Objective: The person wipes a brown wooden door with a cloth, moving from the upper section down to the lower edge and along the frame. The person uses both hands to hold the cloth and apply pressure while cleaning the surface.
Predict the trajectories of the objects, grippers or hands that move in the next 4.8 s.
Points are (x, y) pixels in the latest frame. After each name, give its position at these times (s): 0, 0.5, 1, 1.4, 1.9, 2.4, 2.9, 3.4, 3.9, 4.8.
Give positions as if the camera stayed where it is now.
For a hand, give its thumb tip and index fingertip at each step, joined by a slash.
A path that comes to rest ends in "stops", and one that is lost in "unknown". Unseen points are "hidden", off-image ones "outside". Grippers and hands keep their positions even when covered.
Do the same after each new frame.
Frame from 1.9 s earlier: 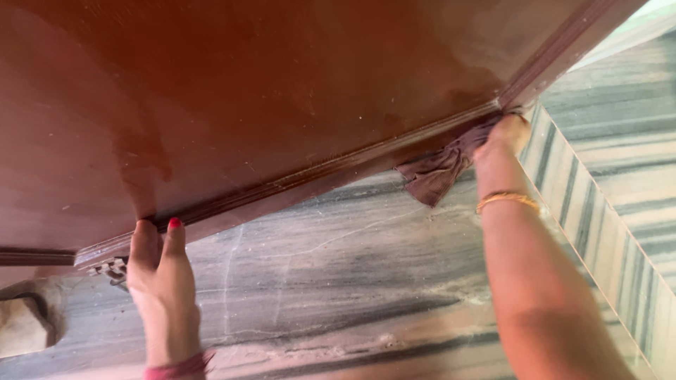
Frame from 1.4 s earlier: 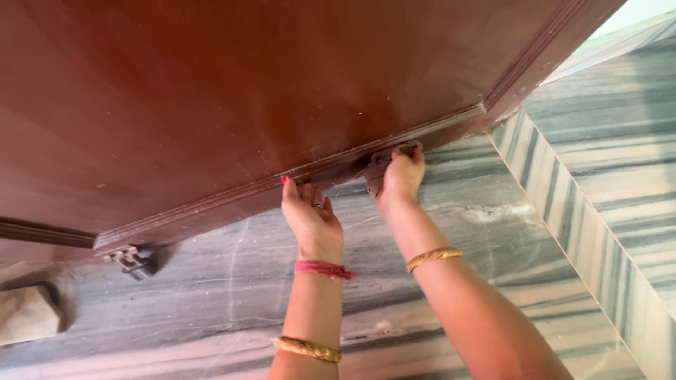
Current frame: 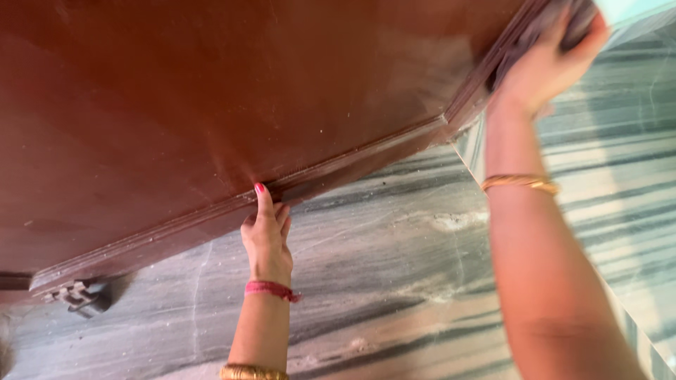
crumpled brown cloth: (549, 30) (492, 110) (375, 157) (209, 234) (144, 318) (262, 219) (178, 259) (312, 203) (284, 224) (167, 265)
left hand: (261, 189)/(275, 203) (269, 185)/(276, 199) (170, 243)/(183, 231) (78, 301)/(108, 278) (101, 318)/(118, 295) (82, 274)/(110, 264) (75, 269)/(97, 264) (67, 277)/(89, 275) (38, 294)/(59, 281) (25, 279)/(54, 263)
right hand: (558, 16)/(578, 6) (498, 101)/(511, 91) (371, 156)/(391, 150) (195, 227)/(217, 218) (149, 308)/(168, 279) (259, 226)/(260, 221) (194, 242)/(190, 236) (324, 192)/(320, 181) (292, 214)/(285, 203) (208, 239)/(203, 234)

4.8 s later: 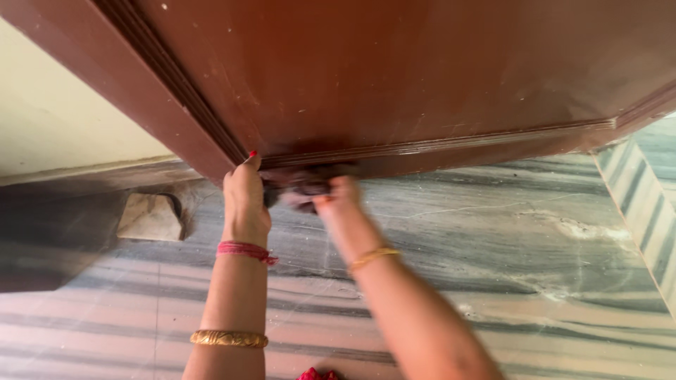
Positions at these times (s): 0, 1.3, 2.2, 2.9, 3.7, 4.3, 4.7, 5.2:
crumpled brown cloth: (306, 185) (371, 171) (509, 132) (612, 139) (440, 161) (286, 198) (244, 225) (246, 191)
left hand: (253, 152)/(260, 150) (253, 155)/(259, 155) (352, 156)/(320, 149) (357, 159)/(319, 152) (367, 159)/(325, 149) (265, 218)/(261, 209) (239, 217)/(246, 213) (247, 185)/(242, 183)
right hand: (343, 174)/(340, 168) (395, 154)/(391, 150) (502, 135)/(512, 136) (613, 139)/(647, 128) (426, 161)/(444, 151) (286, 198)/(276, 194) (310, 192)/(305, 164) (326, 189)/(307, 168)

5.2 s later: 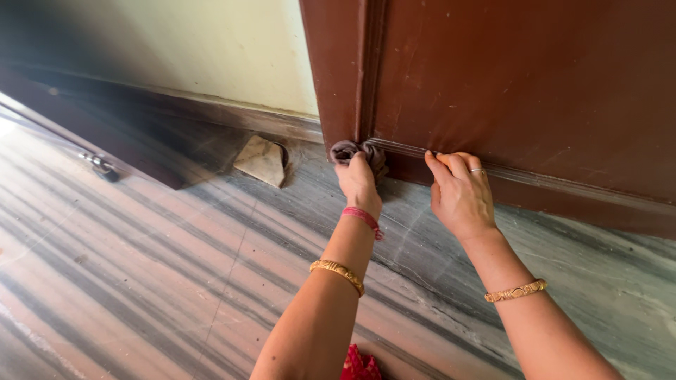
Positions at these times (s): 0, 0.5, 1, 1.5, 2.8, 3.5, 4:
crumpled brown cloth: (355, 156) (349, 156) (365, 169) (303, 138) (334, 130) (432, 67) (418, 14)
left hand: (359, 151)/(353, 148) (360, 154)/(353, 152) (372, 168)/(363, 169) (310, 141)/(299, 139) (331, 116)/(331, 110) (398, 16)/(421, 30) outside
right hand: (437, 180)/(428, 153) (438, 183)/(425, 156) (438, 183)/(423, 155) (443, 184)/(429, 156) (432, 178)/(429, 152) (436, 81)/(445, 26) (390, 55)/(393, 34)

